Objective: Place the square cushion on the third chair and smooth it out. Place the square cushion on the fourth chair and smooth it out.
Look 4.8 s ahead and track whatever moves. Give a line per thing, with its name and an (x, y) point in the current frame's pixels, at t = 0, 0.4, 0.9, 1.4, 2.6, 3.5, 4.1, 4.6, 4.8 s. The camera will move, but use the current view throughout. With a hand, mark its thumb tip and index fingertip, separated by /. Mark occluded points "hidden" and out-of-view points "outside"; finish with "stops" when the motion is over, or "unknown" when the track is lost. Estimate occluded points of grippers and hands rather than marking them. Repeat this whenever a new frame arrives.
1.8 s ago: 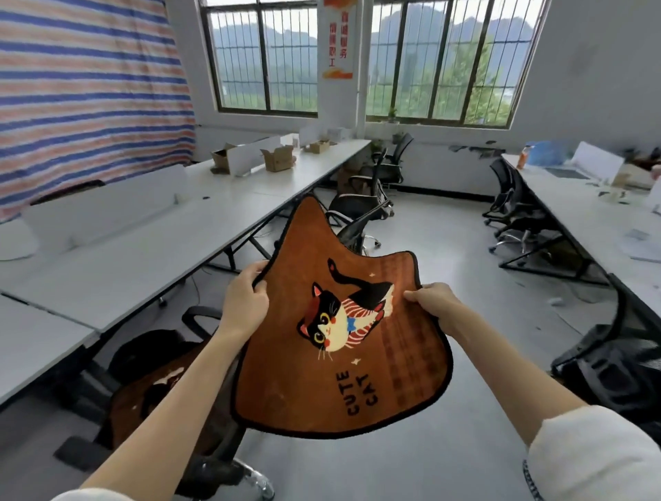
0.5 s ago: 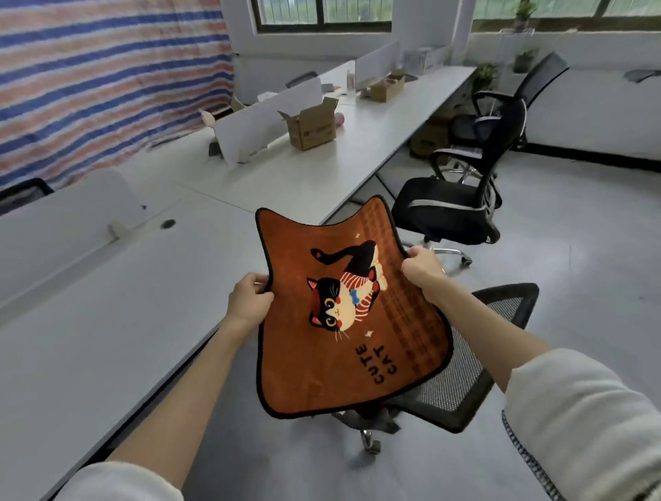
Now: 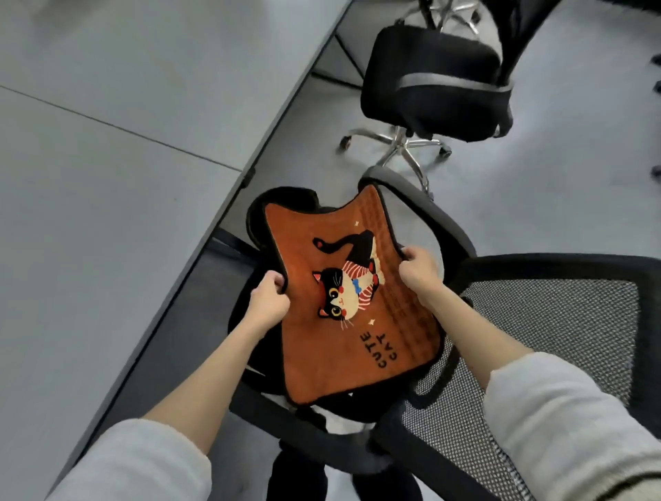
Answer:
brown square cat-print cushion: (346, 297) (338, 304) (338, 306) (337, 306) (339, 297) (338, 303) (346, 320) stops
left hand: (281, 298)/(285, 284) (266, 307)/(254, 293) (333, 257)/(329, 236) (302, 263)/(293, 245) (313, 319)/(300, 300) (328, 346)/(317, 322) (292, 375)/(288, 350) unknown
right hand: (403, 266)/(396, 251) (400, 275)/(412, 265) (349, 255)/(352, 238) (362, 264)/(369, 248) (371, 306)/(380, 287) (374, 330)/(391, 312) (348, 342)/(345, 330) outside unknown

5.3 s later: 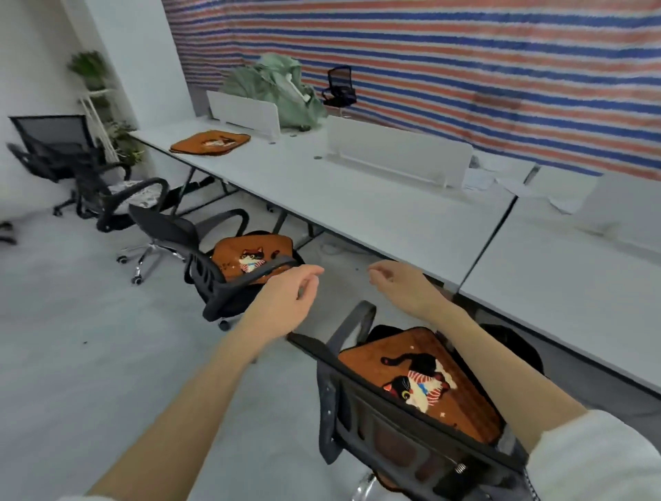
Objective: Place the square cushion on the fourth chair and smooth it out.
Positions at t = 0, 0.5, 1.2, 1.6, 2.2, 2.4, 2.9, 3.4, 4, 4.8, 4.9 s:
brown square cat-print cushion: (211, 142) (211, 142) (211, 142) (211, 142) (211, 142) (211, 142) (204, 147) (202, 140) (199, 129) (150, 135) (151, 153)
left hand: (316, 278)/(325, 267) (146, 185)/(157, 182) (52, 145)/(62, 146) (75, 130)/(83, 131) (130, 126)/(137, 128) (147, 126)/(152, 128) (175, 139)/(174, 136) (173, 129)/(177, 131) (181, 123)/(187, 127) (150, 112)/(156, 110) (153, 118)/(162, 118)
right hand: (370, 270)/(369, 279) (189, 184)/(199, 197) (103, 139)/(109, 146) (120, 127)/(124, 134) (171, 125)/(175, 133) (185, 127)/(188, 133) (221, 138)/(226, 144) (219, 128)/(220, 132) (196, 102)/(200, 103) (90, 123)/(99, 120) (89, 144)/(97, 142)

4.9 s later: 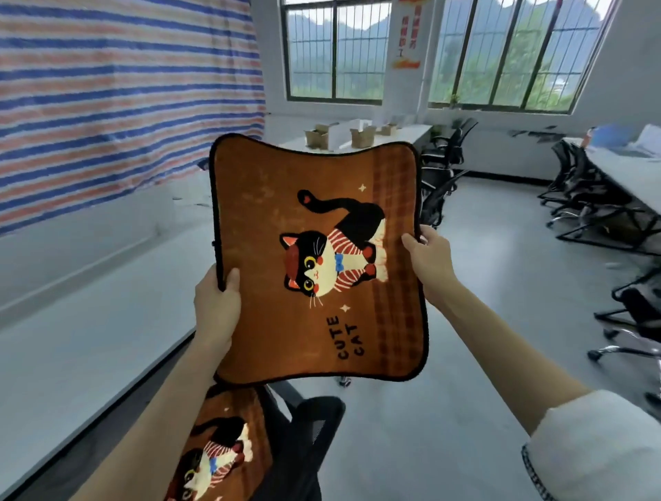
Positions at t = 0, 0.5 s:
brown square cat-print cushion: (322, 263) (451, 200)
left hand: (234, 264)/(240, 251) (427, 160)/(426, 157)
right hand: (404, 234)/(395, 231) (503, 196)/(503, 198)

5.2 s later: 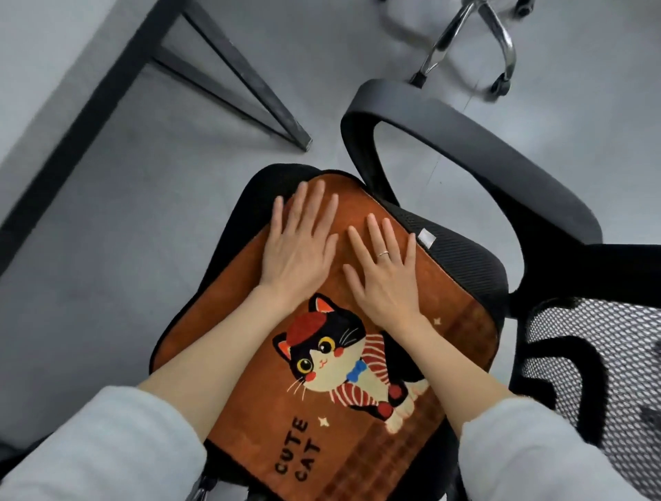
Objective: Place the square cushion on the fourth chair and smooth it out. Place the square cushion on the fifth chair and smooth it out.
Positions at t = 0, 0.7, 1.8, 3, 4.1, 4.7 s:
brown square cat-print cushion: (330, 356) (333, 352) (333, 362) (327, 338) hidden hidden
left hand: (332, 236)/(327, 196) (284, 279)/(271, 240) (263, 360)/(240, 327) (357, 466)/(390, 447) unknown
right hand: (346, 265)/(353, 230) (395, 292)/(414, 264) (393, 352)/(414, 324) (420, 321)/(446, 296) unknown

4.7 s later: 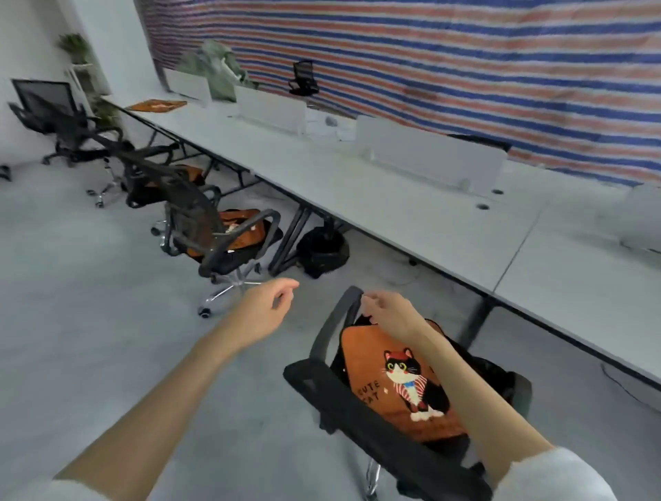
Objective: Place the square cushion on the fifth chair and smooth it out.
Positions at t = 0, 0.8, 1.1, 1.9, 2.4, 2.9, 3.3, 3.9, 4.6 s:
left hand: (291, 292)/(300, 283) (46, 177)/(57, 177) (15, 154)/(24, 152) (4, 84)/(11, 83) (15, 82)/(23, 83) (58, 81)/(64, 83) (94, 83)/(99, 85) (130, 102)/(132, 103) (137, 96)/(138, 97)
right hand: (364, 296)/(360, 303) (98, 158)/(103, 164) (50, 128)/(53, 132) (34, 74)/(39, 77) (43, 74)/(50, 77) (79, 74)/(85, 76) (115, 80)/(120, 83) (156, 102)/(163, 106) (160, 97)/(161, 101)

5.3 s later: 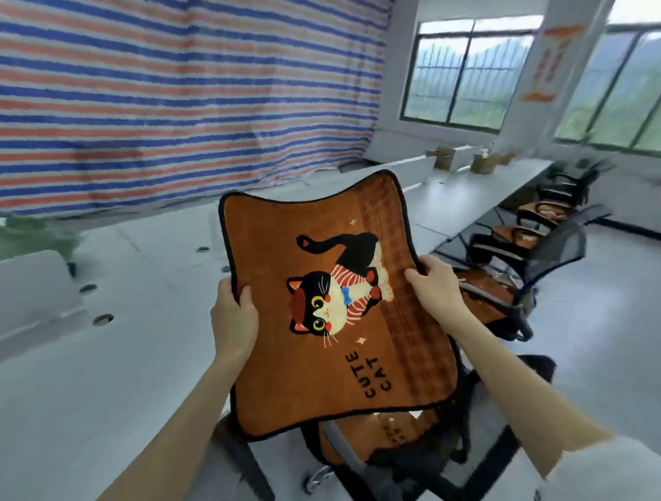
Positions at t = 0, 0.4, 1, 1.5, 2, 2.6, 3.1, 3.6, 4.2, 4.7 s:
brown square cat-print cushion: (336, 305) (574, 267) outside outside outside outside outside (658, 165) (619, 158) (593, 157)
left hand: (245, 282)/(248, 273) (499, 225)/(495, 217) outside outside outside outside outside/(660, 160) (643, 156)/(639, 156) (606, 151)/(604, 151) (584, 150)/(582, 151)
right hand: (408, 267)/(402, 265) outside outside outside outside outside outside outside (635, 150)/(632, 150) (605, 150)/(603, 150)

